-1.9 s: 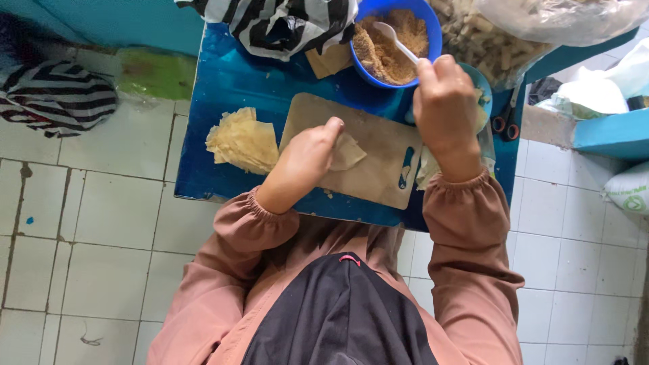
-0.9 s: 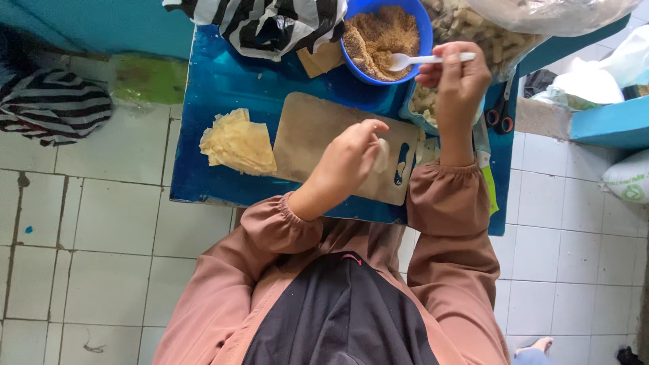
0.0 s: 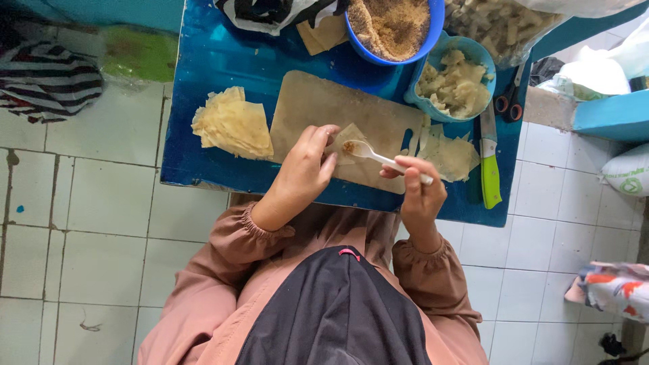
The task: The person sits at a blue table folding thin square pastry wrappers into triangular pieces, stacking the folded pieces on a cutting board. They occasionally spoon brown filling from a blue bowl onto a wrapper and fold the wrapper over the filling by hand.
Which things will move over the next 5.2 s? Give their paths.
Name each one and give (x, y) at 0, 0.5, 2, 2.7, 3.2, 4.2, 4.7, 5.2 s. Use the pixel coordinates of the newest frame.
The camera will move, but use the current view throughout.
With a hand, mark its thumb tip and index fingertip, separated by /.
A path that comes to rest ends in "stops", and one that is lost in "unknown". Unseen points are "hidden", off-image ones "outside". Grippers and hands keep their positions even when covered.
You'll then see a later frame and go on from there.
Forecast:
white plastic spoon: (383, 160) (378, 145) (406, 18) stops
thin pastry wrapper: (348, 145) (351, 145) (350, 141) (353, 139) (349, 136) (343, 134) (345, 124) hidden
left hand: (335, 155)/(337, 129) (335, 151)/(338, 123) (348, 156)/(345, 148) (343, 147)/(341, 142) (342, 147)/(337, 142) (323, 146)/(329, 116) (320, 147)/(320, 115) (317, 146)/(316, 118)
right hand: (411, 169)/(401, 160) (392, 179)/(390, 176) (358, 165)/(358, 151) (355, 155)/(358, 151) (352, 148)/(355, 144) (350, 153)/(352, 127) (355, 127)/(355, 113) (604, 14)/(610, 0)

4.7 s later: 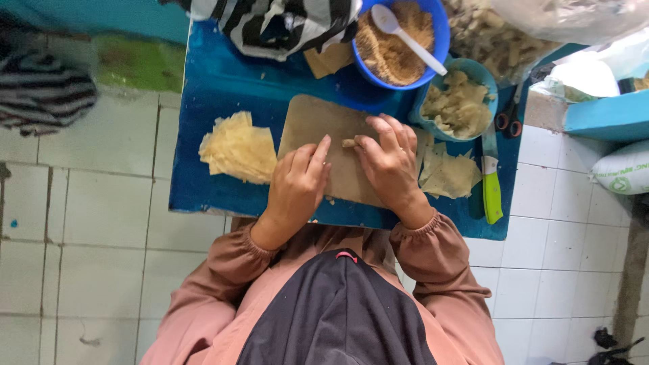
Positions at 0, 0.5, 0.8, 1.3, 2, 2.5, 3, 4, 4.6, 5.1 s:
thin pastry wrapper: (452, 173) (452, 173) (449, 172) (469, 163) (471, 160) (459, 172) stops
stack of pastry wrappers: (239, 148) (239, 148) (239, 148) (239, 148) (239, 148) (249, 141) (261, 150) (252, 144) (240, 102) (401, 153)
left hand: (326, 167)/(326, 137) (323, 166)/(322, 140) (324, 165)/(321, 147) (329, 163)/(331, 157) (291, 174)/(284, 166) (257, 149)/(232, 120) (255, 158)/(265, 144) (247, 167)/(254, 143) (222, 115)/(231, 99) (373, 160)/(402, 154)
right hand: (361, 147)/(361, 134) (605, 45)/(611, 32) (444, 191)/(448, 179) (474, 170)/(475, 159) (474, 161)/(474, 168) (469, 170)/(485, 159) (462, 169)/(477, 159) (451, 171)/(462, 162) (460, 175)/(463, 165) (394, 178)/(409, 162)

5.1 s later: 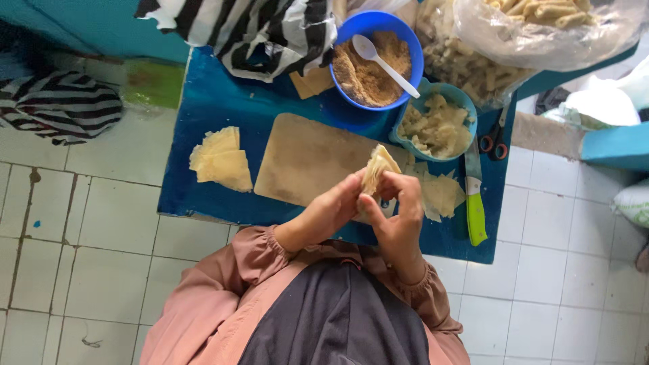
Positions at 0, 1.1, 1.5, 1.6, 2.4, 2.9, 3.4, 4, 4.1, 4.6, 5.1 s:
stack of pastry wrappers: (379, 170) (396, 184) (401, 191) (392, 196) (398, 186) (385, 191) stops
triangular pastry wrapper: hidden hidden hidden hidden hidden hidden (395, 175) (374, 190) (375, 188) (318, 167) (306, 149)
left hand: (352, 176)/(383, 171) (371, 209)/(381, 179) (379, 197)/(383, 181) (379, 194)/(385, 183) (303, 142)/(301, 137) (303, 139)/(303, 129) (378, 198)/(383, 189) (366, 193)/(376, 187) (355, 186)/(366, 182) (306, 164)/(306, 153) (298, 149)/(295, 136)
right hand: (371, 194)/(385, 179) (402, 190)/(404, 175) (412, 195)/(426, 179) (408, 198)/(421, 182) (322, 144)/(325, 137) (386, 198)/(392, 188) (409, 180)/(411, 184) (396, 194)/(381, 172) (412, 192)/(396, 167) (332, 163)/(333, 160) (325, 150)/(331, 144)

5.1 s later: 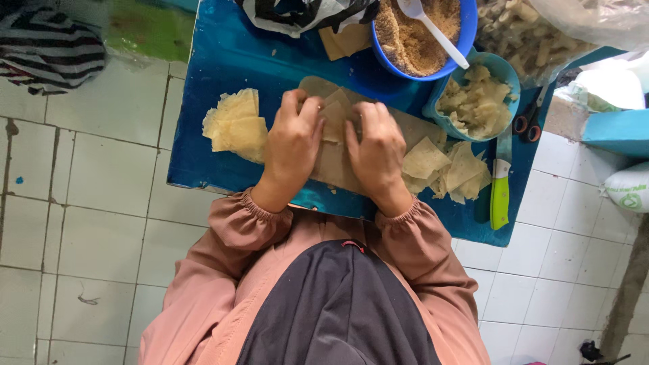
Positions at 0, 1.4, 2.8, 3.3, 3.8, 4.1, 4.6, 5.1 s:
triangular pastry wrapper: hidden (399, 158) (396, 167) (342, 157) (332, 138) stops
triangular pastry wrapper: hidden hidden hidden hidden hidden hidden (416, 178) (358, 180)
left hand: (321, 119)/(320, 104) (393, 164)/(392, 160) (396, 195)/(400, 183) (335, 156)/(334, 148) (320, 127)/(318, 119) (332, 134)/(332, 127) (391, 176)/(394, 162) (351, 175)/(354, 166)
right hand: (350, 122)/(358, 115) (429, 176)/(446, 166) (416, 174)/(408, 152) (356, 157)/(359, 152) (347, 145)/(358, 135) (400, 184)/(409, 176) (419, 185)/(420, 179) (370, 175)/(370, 171)

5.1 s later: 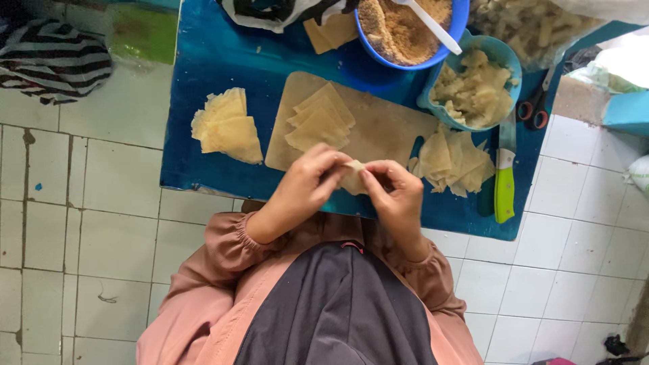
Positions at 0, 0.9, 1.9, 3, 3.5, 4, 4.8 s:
triangular pastry wrapper: (353, 176) (331, 161) (317, 146) stops
triangular pastry wrapper: hidden hidden hidden (451, 191) (461, 191) (362, 200) (309, 153)
left hand: (345, 171)/(347, 162) (325, 165)/(332, 152) (299, 148)/(298, 139) (399, 153)/(406, 147) (445, 208)/(452, 183) (356, 209)/(361, 199) (283, 151)/(278, 146)
right hand: (365, 170)/(365, 166) (337, 166)/(334, 157) (359, 145)/(366, 144) (460, 202)/(473, 193) (458, 199)/(480, 175) (369, 206)/(367, 184) (323, 150)/(324, 148)

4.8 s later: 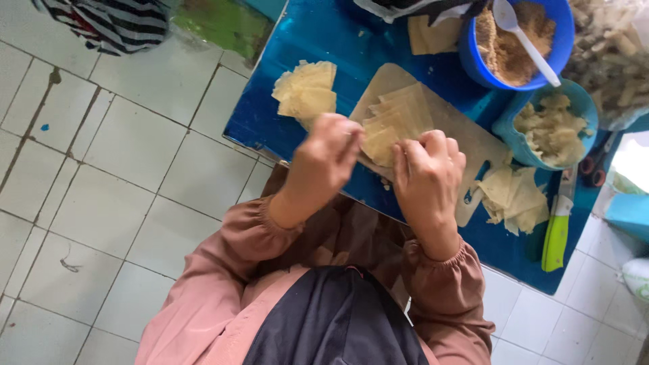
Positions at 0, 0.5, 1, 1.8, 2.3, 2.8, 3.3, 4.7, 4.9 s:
triangular pastry wrapper: hidden (301, 94) (321, 100) (370, 184) (416, 188) (372, 162) (370, 165) (376, 167) (378, 165)
left hand: (357, 135)/(354, 128) (295, 108)/(286, 96) (308, 105)/(299, 104) (357, 171)/(371, 162) (405, 184)/(406, 174) (364, 156)/(360, 144) (351, 153)/(342, 118) (363, 160)/(364, 147) (365, 157)/(358, 144)
right hand: (394, 145)/(398, 144) (305, 107)/(314, 104) (337, 82)/(335, 85) (390, 192)/(390, 179) (426, 191)/(426, 188) (391, 161)/(398, 156) (499, 157)/(516, 152) (420, 194)/(397, 155) (424, 178)/(407, 143)

